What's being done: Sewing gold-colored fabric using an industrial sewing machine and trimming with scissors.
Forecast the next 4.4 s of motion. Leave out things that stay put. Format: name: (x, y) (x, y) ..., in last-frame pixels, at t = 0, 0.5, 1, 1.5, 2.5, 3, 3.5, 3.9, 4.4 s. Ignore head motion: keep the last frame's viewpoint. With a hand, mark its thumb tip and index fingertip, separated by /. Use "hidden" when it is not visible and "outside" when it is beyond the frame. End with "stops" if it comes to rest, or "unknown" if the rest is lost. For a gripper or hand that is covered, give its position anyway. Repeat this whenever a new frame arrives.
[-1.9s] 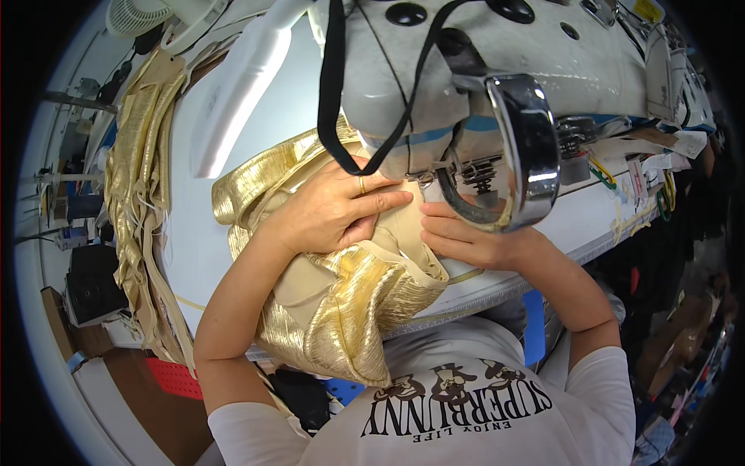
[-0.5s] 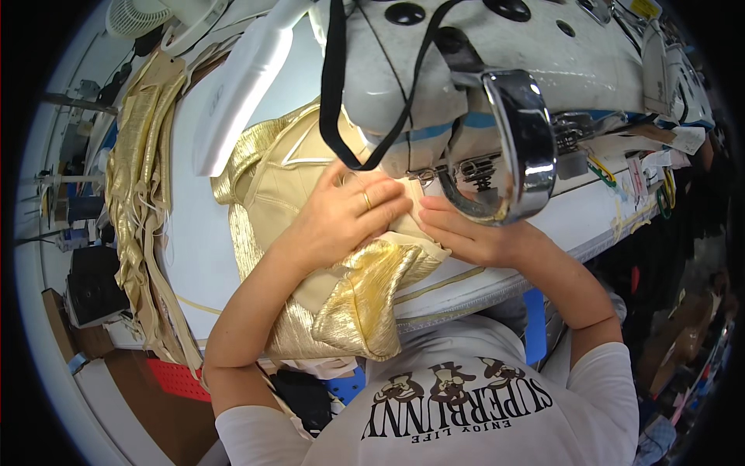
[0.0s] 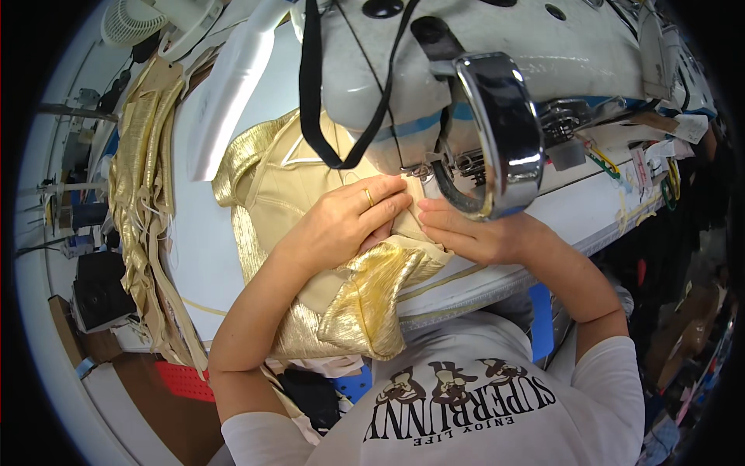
gold garment with beige lining: (326, 233) (330, 228) (326, 214) (327, 224) (330, 225) (331, 219) (329, 206) (322, 192) (322, 203)
left hand: (383, 227)/(404, 197) (389, 221)/(412, 194) (401, 232)/(404, 212) (399, 245)/(412, 211) (406, 250)/(422, 199) (405, 248)/(426, 206) (402, 233)/(416, 192) (383, 199)/(387, 178) (419, 300)/(409, 288)
right hand: (445, 234)/(432, 227) (449, 235)/(432, 227) (448, 229)/(422, 204) (446, 242)/(431, 236) (445, 246)/(433, 241) (456, 233)/(439, 225) (455, 215)/(432, 203) (442, 217)/(424, 191) (441, 257)/(431, 247)

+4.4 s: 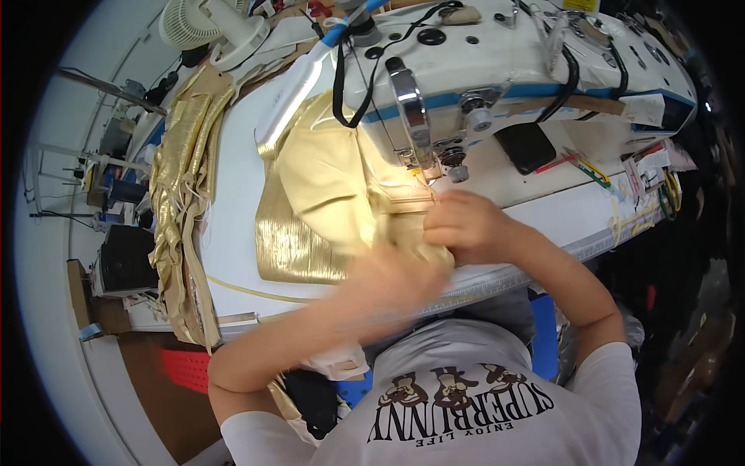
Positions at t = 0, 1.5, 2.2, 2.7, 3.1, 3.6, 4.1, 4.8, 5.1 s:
gold garment with beige lining: (343, 198) (356, 226) (357, 226) (354, 225) (352, 226) (351, 225) (353, 226) (352, 238) (350, 233)
left hand: (418, 289)/(410, 277) (406, 227)/(416, 204) (409, 230)/(426, 199) (410, 227)/(428, 201) (411, 224)/(425, 202) (413, 221)/(423, 201) (413, 211)/(414, 189) (406, 203)/(406, 186) (410, 205)/(412, 188)
right hand: (441, 254)/(432, 243) (432, 214)/(443, 204) (441, 209)/(440, 200) (436, 220)/(435, 199) (438, 219)/(435, 200) (439, 229)/(434, 202) (441, 217)/(449, 184) (627, 208)/(630, 202) (665, 194)/(670, 183)

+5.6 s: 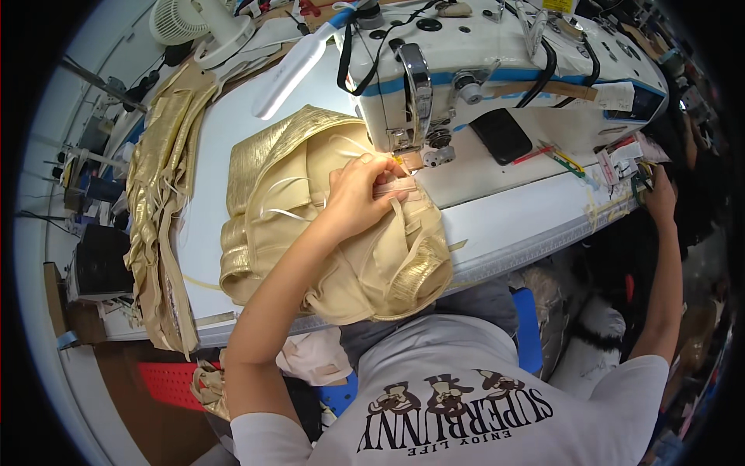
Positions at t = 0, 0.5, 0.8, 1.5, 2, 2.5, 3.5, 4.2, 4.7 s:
scissors with green and yellow handles: (641, 177) (641, 238) (525, 226) (458, 204) (442, 197) (434, 192) (439, 193) (442, 194) (456, 194)
left hand: (397, 195)/(391, 175) (405, 198)/(405, 180) (404, 201)/(408, 184) (405, 187)/(401, 183) (398, 187)/(396, 182) (396, 186)/(397, 182) (393, 184)/(397, 178) (395, 185)/(402, 175) (396, 178)/(397, 178)
right hand: (648, 187)/(652, 173) (632, 245)/(648, 222) (536, 240)/(532, 211) (460, 234)/(474, 195) (451, 224)/(459, 189) (440, 218)/(449, 182) (446, 211)/(451, 186) (451, 205)/(454, 189) (467, 208)/(470, 190)

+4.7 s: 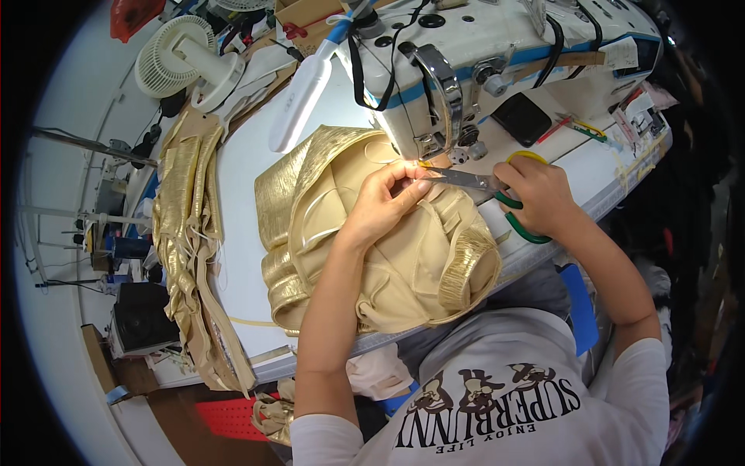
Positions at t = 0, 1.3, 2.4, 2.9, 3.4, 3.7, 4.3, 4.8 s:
scissors with green and yellow handles: (491, 185) (509, 199) (641, 115) (644, 122) stops
left hand: (428, 181)/(428, 180) (429, 183)/(427, 184) (400, 191)/(399, 183) (423, 209)/(429, 189) (431, 215)/(437, 192) (431, 218)/(441, 191) (434, 218)/(442, 191) (423, 221)/(436, 191)
right hand: (503, 196)/(503, 178) (519, 214)/(523, 196) (639, 106)/(646, 98) (576, 154)/(564, 142) (450, 202)/(457, 192) (460, 200)/(463, 196) (460, 213)/(452, 196) (465, 220)/(447, 203)

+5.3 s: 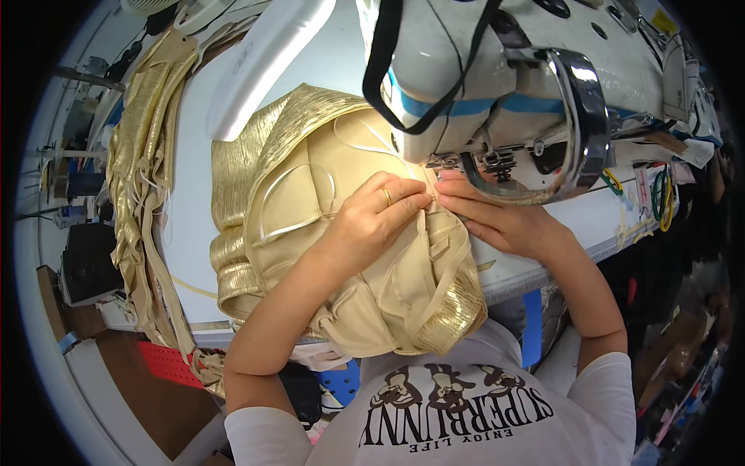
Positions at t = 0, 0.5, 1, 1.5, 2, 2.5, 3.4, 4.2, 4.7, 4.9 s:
gold garment with beige lining: (342, 224) (342, 221) (344, 221) (342, 216) (344, 211) (341, 212) (340, 197) (335, 199) (334, 196) (332, 193)
left hand: (413, 215)/(427, 194) (415, 213)/(428, 189) (412, 212)/(428, 188) (410, 204)/(425, 183) (418, 201)/(430, 182) (409, 209)/(425, 185) (398, 195)/(413, 179) (400, 203)/(416, 185) (400, 188)/(420, 172) (399, 187)/(418, 168)
right hand: (465, 222)/(441, 198) (452, 223)/(435, 206) (458, 217)/(441, 206) (457, 211)/(435, 194) (452, 211)/(432, 197) (455, 212)/(441, 200) (449, 198)/(432, 182) (446, 223)/(431, 189) (450, 209)/(434, 179) (445, 204)/(426, 177)

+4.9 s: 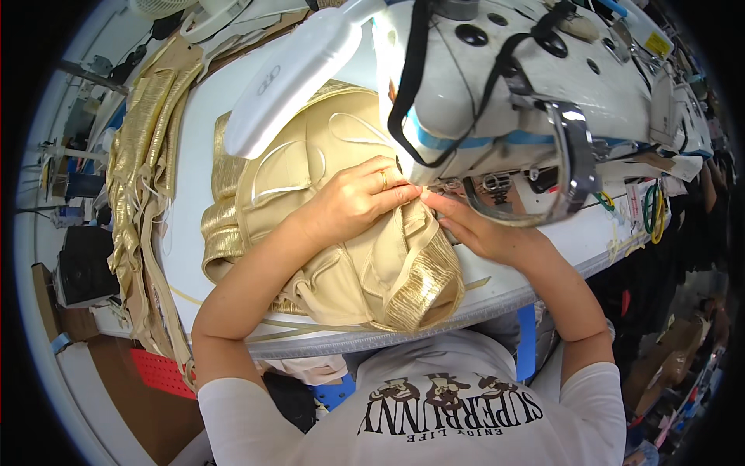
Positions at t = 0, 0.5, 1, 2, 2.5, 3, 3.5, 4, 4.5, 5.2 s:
gold garment with beige lining: (334, 210) (342, 211) (333, 205) (331, 213) (328, 212) (333, 203) (329, 204) (327, 202) (325, 192) (333, 197)
left hand: (399, 205)/(418, 187) (418, 288)/(429, 273) (400, 239)/(420, 200) (395, 231)/(422, 190) (394, 233)/(420, 191) (387, 234)/(416, 198) (389, 233)/(417, 196) (391, 231)/(417, 191) (393, 224)/(416, 188) (408, 242)/(429, 202)
right hand: (443, 223)/(425, 196) (440, 233)/(428, 216) (442, 229)/(428, 211) (476, 223)/(468, 195) (458, 228)/(435, 196) (447, 235)/(434, 207) (448, 233)/(428, 201) (459, 225)/(436, 196) (449, 223)/(431, 192) (460, 227)/(455, 205)

